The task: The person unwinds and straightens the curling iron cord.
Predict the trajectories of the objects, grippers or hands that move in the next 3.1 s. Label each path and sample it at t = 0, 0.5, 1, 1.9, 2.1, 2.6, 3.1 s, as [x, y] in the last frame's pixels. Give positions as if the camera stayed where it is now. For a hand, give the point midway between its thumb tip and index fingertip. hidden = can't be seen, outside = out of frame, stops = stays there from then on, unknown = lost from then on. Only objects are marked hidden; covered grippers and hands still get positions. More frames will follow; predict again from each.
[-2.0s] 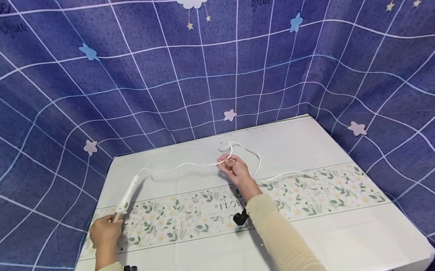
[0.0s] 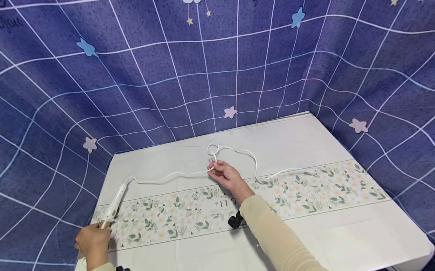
white curling iron power cord: [215, 163] [210, 164] [207, 160] [219, 148] [221, 148] [225, 148] [222, 148]
right hand: [208, 162] [212, 163] [229, 155] [255, 140] [263, 137] [273, 139] [264, 140]

